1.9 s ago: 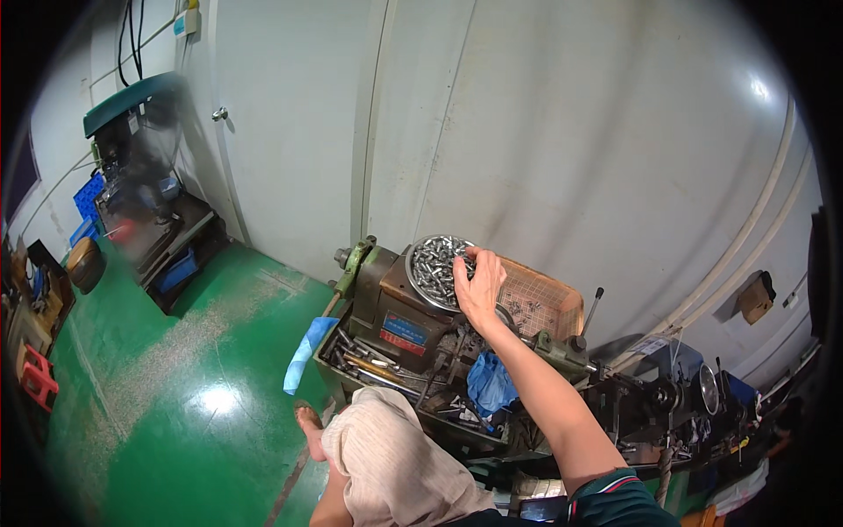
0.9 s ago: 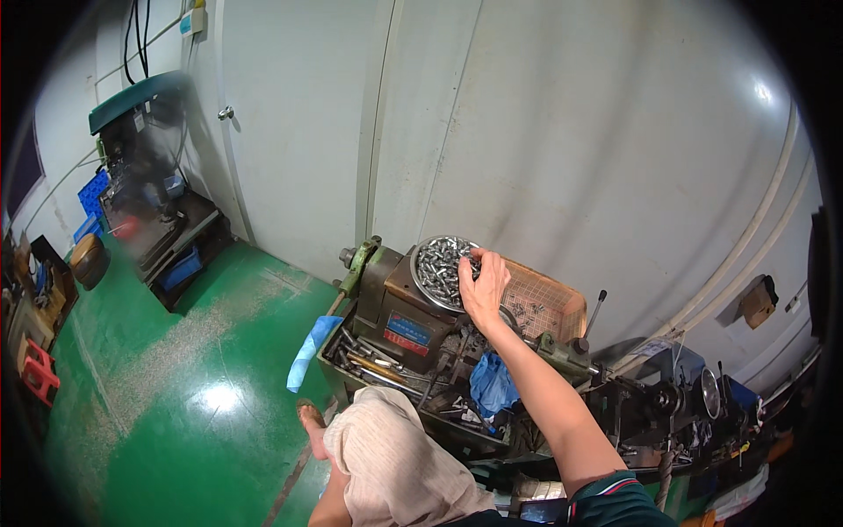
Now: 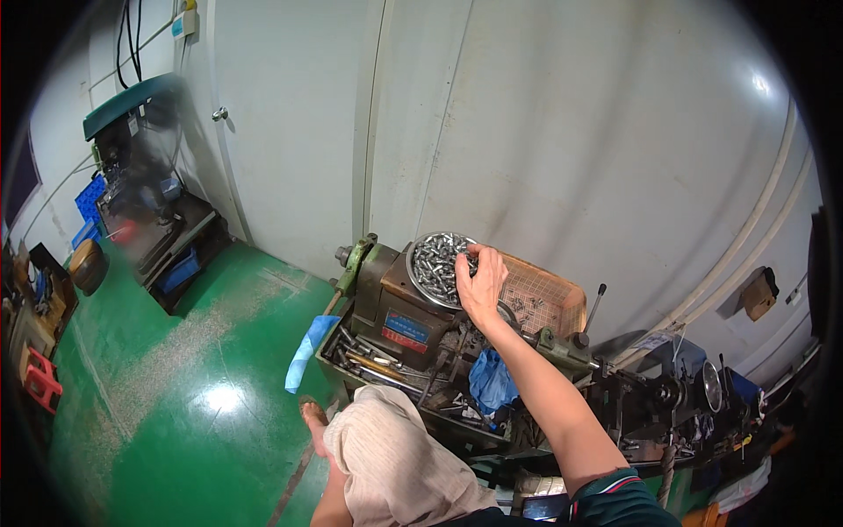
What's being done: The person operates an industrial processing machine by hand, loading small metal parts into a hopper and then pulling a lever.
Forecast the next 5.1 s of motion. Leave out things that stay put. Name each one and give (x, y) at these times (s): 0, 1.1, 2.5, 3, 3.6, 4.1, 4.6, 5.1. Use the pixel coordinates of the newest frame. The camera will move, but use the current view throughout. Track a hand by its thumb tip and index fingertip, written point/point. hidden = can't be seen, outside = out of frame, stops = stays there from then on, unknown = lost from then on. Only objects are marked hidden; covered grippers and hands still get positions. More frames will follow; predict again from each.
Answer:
left hand: (294, 403)/(356, 379) (294, 406)/(358, 377) (297, 411)/(304, 397) (247, 485)/(270, 430) (322, 427)/(334, 428) (341, 433)/(350, 439) (337, 408)/(345, 414) (339, 436)/(346, 441)
right hand: (459, 258)/(471, 250) (459, 259)/(471, 252) (468, 248)/(474, 247) (460, 242)/(473, 235) (434, 256)/(448, 246) (451, 249)/(473, 236) (448, 260)/(468, 240) (443, 256)/(463, 237)

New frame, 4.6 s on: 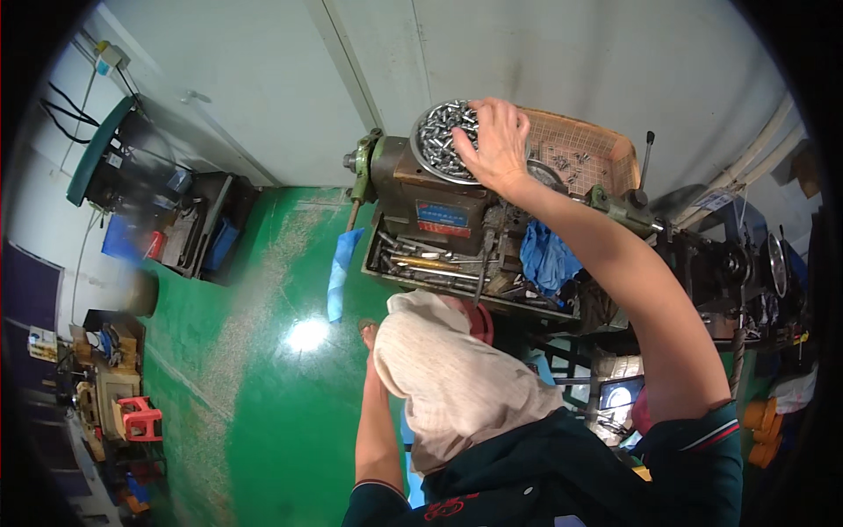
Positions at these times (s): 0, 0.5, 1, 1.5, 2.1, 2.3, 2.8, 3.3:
left hand: (397, 318)/(407, 322) (402, 350)/(411, 352) (401, 339)/(405, 345) (377, 340)/(380, 341) (391, 351)/(393, 345) (413, 346)/(410, 330) (370, 336)/(368, 331) (415, 321)/(412, 297)

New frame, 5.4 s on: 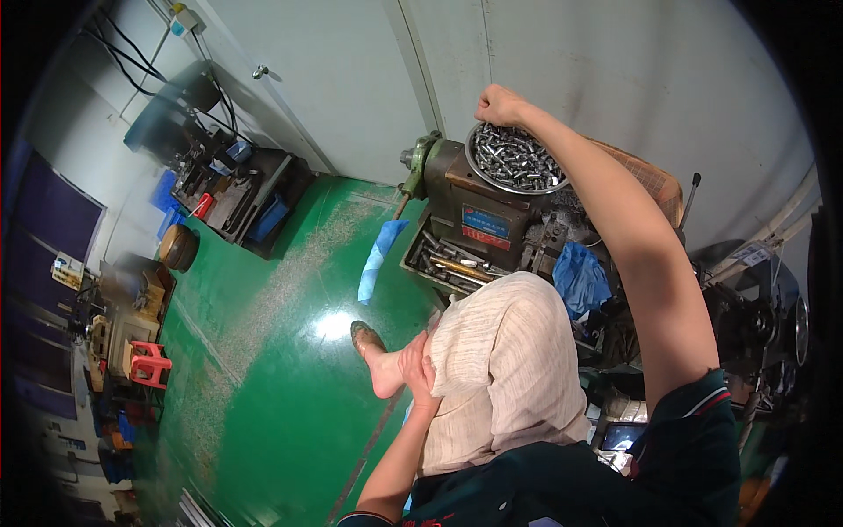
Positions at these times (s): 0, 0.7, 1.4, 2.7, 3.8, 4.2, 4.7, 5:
lever with blue-wrapped handle: (390, 232) (390, 232) (387, 234) (358, 226) stops
steel lever with black knob: (690, 200) (690, 200) (690, 200) (690, 200) (699, 268) (699, 269) (698, 269) (705, 248)
left hand: (426, 354)/(424, 335) (444, 344)/(443, 325) (379, 267)/(366, 263) (334, 248)/(333, 240) (338, 249)/(337, 243) (340, 249)/(339, 243) (339, 251)/(339, 245) (348, 245)/(340, 243)
right hand: (482, 118)/(480, 112) (483, 116)/(489, 109) (558, 201)/(560, 191) (554, 198)/(553, 190) (711, 281)/(720, 301) (709, 282)/(719, 301) (707, 284)/(717, 301) (716, 251)/(728, 253)

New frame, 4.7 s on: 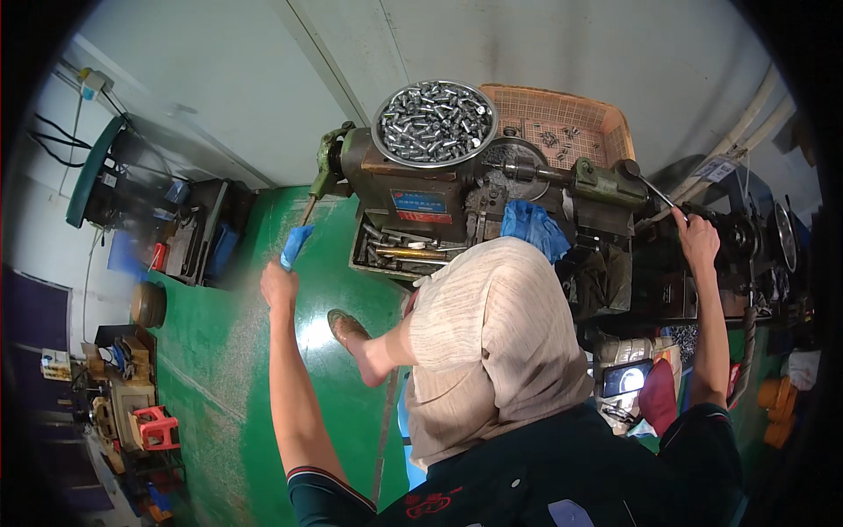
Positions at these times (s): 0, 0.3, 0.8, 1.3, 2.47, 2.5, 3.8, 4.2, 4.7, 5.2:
lever with blue-wrapped handle: (299, 236) (297, 237) (296, 239) (326, 238) (325, 237) (325, 238) (326, 237) (300, 238) stops
steel lever with black knob: (661, 195) (665, 172) (637, 128) (637, 128) (637, 128) (637, 128) (637, 128) (637, 128) (638, 142) (662, 190)
left hand: (284, 269)/(283, 263) (291, 260)/(283, 261) (288, 265)/(282, 266) (326, 271)/(318, 270) (324, 273)/(316, 270) (324, 273)/(316, 269) (326, 272)/(315, 269) (288, 270)/(286, 267) stops
right hand: (675, 209)/(690, 224) (678, 173)/(691, 173) (495, 160)/(496, 153) (491, 165)/(486, 155) (505, 87)/(505, 81) (508, 93)/(509, 88) (488, 167)/(481, 151) (489, 164)/(482, 148) (625, 119)/(636, 120) (680, 202)/(694, 217)

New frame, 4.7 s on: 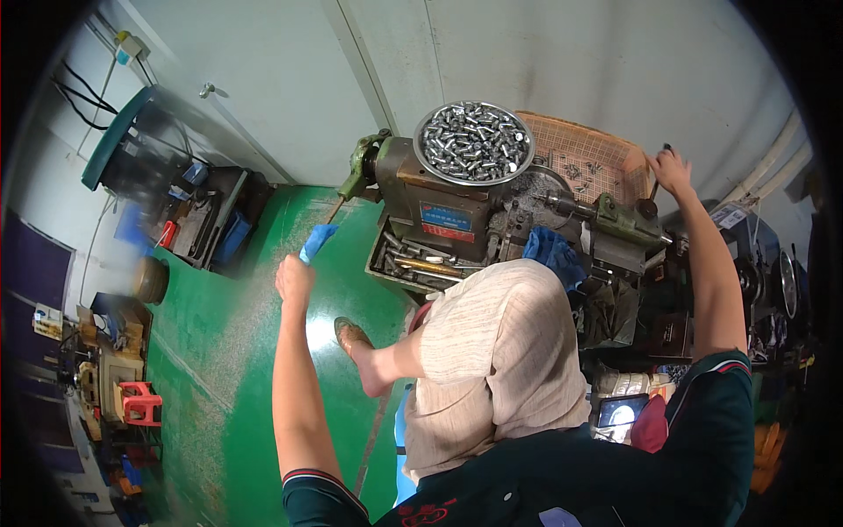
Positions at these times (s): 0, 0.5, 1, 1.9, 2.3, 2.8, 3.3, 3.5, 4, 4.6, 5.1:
lever with blue-wrapped handle: (320, 235) (317, 236) (318, 235) (318, 235) (317, 235) (349, 240) stops
steel lever with black knob: (656, 183) (674, 231) (675, 235) (676, 207) (666, 178) stops
small silver metal part: hidden hidden hidden hidden hidden hidden hidden (485, 135) (492, 131) (543, 147) (524, 173)
left hand: (301, 266)/(301, 260) (301, 266)/(300, 261) (302, 265)/(300, 262) (307, 260)/(301, 259) (302, 264)/(297, 260) (343, 271)/(335, 265) stops
right hand: (645, 159)/(656, 161) (689, 243)/(701, 259) (686, 248)/(698, 263) (686, 205)/(696, 198) (525, 186)/(527, 177) (514, 189)/(515, 179) (515, 131)/(523, 128) (487, 140)/(500, 133) (494, 140)/(500, 127) (544, 153)/(547, 141) (522, 182)/(524, 174)

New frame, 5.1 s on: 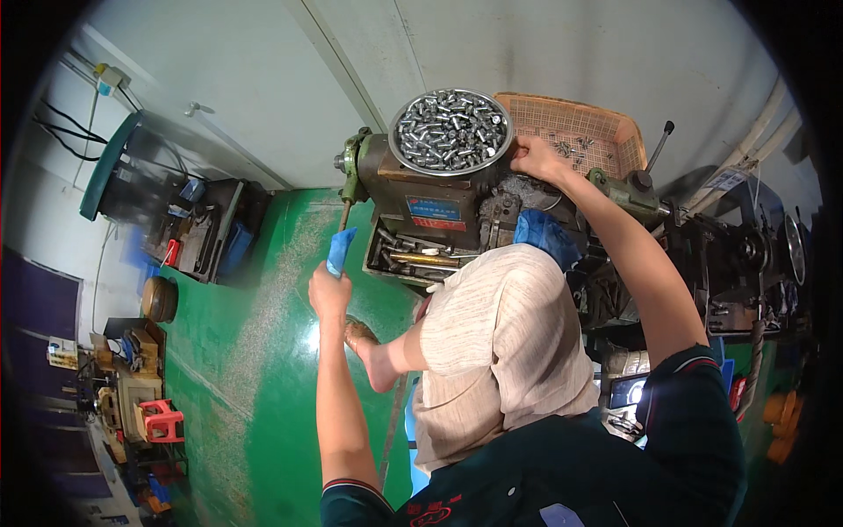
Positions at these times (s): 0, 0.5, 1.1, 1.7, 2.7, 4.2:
lever with blue-wrapped handle: (340, 243) (339, 243) (325, 240) (313, 240) (313, 239) (327, 243)
steel lever with black knob: (659, 146) (659, 146) (659, 146) (656, 155) (671, 206) (647, 139)
right hand: (509, 165)/(511, 157) (506, 175)/(503, 167) (502, 174)/(501, 164) (641, 136)/(653, 136) (685, 217)/(700, 235) (503, 173)/(501, 163)

